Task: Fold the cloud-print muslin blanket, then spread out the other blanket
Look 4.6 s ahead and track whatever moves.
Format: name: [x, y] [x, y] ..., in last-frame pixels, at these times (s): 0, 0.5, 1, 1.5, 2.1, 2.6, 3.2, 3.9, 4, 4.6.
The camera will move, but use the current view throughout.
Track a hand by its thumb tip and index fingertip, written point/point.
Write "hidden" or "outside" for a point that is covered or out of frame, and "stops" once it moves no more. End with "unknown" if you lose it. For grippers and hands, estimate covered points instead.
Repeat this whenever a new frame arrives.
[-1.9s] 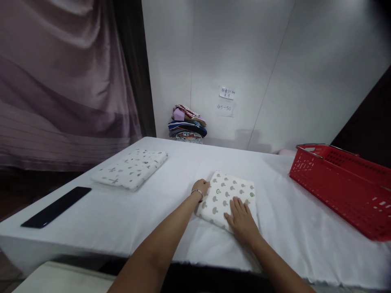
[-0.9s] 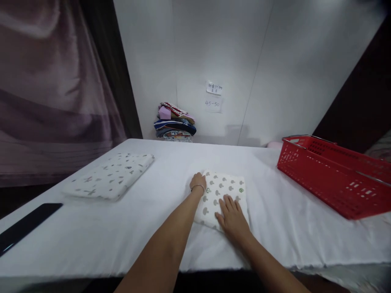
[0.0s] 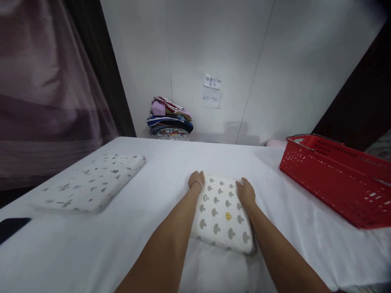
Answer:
left hand: [202, 171]/[200, 175] [202, 171]/[199, 176] [203, 171]/[199, 178] [202, 171]/[197, 179] [204, 176]/[200, 181] [203, 176]/[199, 182] [200, 183]/[197, 185] [199, 181]/[196, 186] [202, 184]/[197, 186] [200, 185]/[196, 186]
right hand: [239, 182]/[243, 178] [241, 182]/[241, 182] [240, 182]/[241, 183] [240, 182]/[242, 181] [242, 186]/[243, 187] [242, 186]/[242, 187] [241, 193]/[245, 190] [243, 193]/[245, 191] stops

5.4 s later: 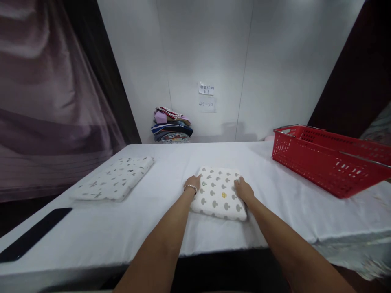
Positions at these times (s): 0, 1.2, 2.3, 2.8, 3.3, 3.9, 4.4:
white muslin blanket with gray cloud print: [219, 193] [219, 193] [220, 193] [220, 193] [207, 192] [207, 192] [206, 195]
left hand: [200, 175]/[197, 181] [212, 176]/[207, 170] [212, 176]/[206, 170] [201, 186]/[196, 186] [188, 179]/[184, 176] [194, 185]/[188, 179] [194, 186]/[188, 179]
right hand: [236, 181]/[239, 180] [221, 182]/[226, 175] [224, 177]/[230, 172] [238, 191]/[245, 183] [222, 215]/[226, 197] [216, 191]/[218, 181] [198, 174]/[201, 166]

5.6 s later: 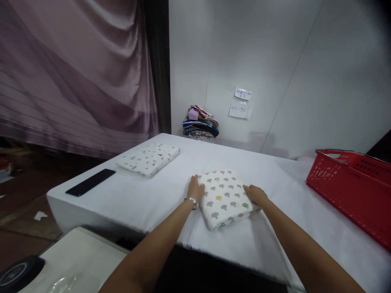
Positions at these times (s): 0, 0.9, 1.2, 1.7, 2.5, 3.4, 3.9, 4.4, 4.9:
left hand: [202, 183]/[198, 173] [226, 206]/[223, 192] [225, 206]/[222, 194] [206, 220]/[202, 202] [199, 218]/[204, 201] unknown
right hand: [245, 187]/[247, 192] [227, 185]/[229, 177] [229, 187]/[230, 179] [253, 211]/[253, 202] [253, 212]/[252, 203] [233, 184]/[238, 178] [236, 185]/[240, 179] [243, 191]/[245, 185] [237, 184]/[240, 176]

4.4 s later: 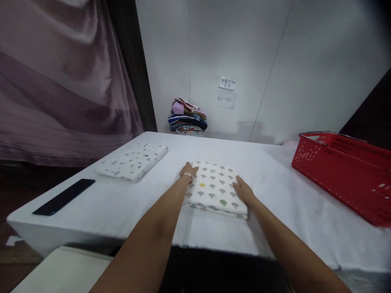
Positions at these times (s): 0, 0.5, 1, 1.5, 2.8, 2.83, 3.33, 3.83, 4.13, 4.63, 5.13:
white muslin blanket with gray cloud print: [215, 188] [216, 188] [216, 188] [216, 186] [214, 187] [214, 187] [212, 191] [212, 197] [213, 198] [215, 199] [222, 183]
left hand: [199, 167]/[191, 165] [215, 191]/[213, 179] [215, 192]/[213, 181] [215, 192]/[214, 180] [216, 212]/[226, 197] [216, 213]/[227, 197] [220, 218]/[232, 206] [217, 233]/[230, 220] [214, 225]/[216, 209] [188, 191]/[184, 189] [208, 171]/[205, 166]
right hand: [235, 183]/[237, 176] [229, 176]/[231, 168] [227, 175]/[230, 169] [243, 189]/[243, 184] [239, 197]/[236, 192] [239, 197]/[236, 192] [242, 190]/[235, 191] [238, 180]/[242, 177] [236, 180]/[240, 175] [236, 179]/[238, 174] [242, 182]/[246, 179]

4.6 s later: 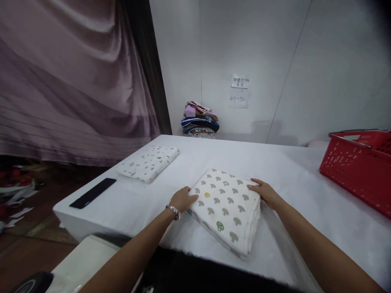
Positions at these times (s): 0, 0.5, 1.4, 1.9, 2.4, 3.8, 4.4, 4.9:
white muslin blanket with gray cloud print: [224, 205] [233, 188] [228, 184] stops
left hand: [196, 195]/[192, 192] [217, 174]/[215, 169] [228, 212]/[231, 203] [235, 208]/[234, 206] [236, 206]/[234, 203] [236, 207]/[238, 199] [236, 202]/[238, 203] [234, 201]/[236, 202]
right hand: [248, 185]/[251, 179] [255, 188]/[260, 185] [264, 201]/[261, 196] [253, 202]/[245, 200] [254, 202]/[248, 200] [252, 204]/[247, 204] [251, 203]/[247, 202] [252, 199]/[250, 201]

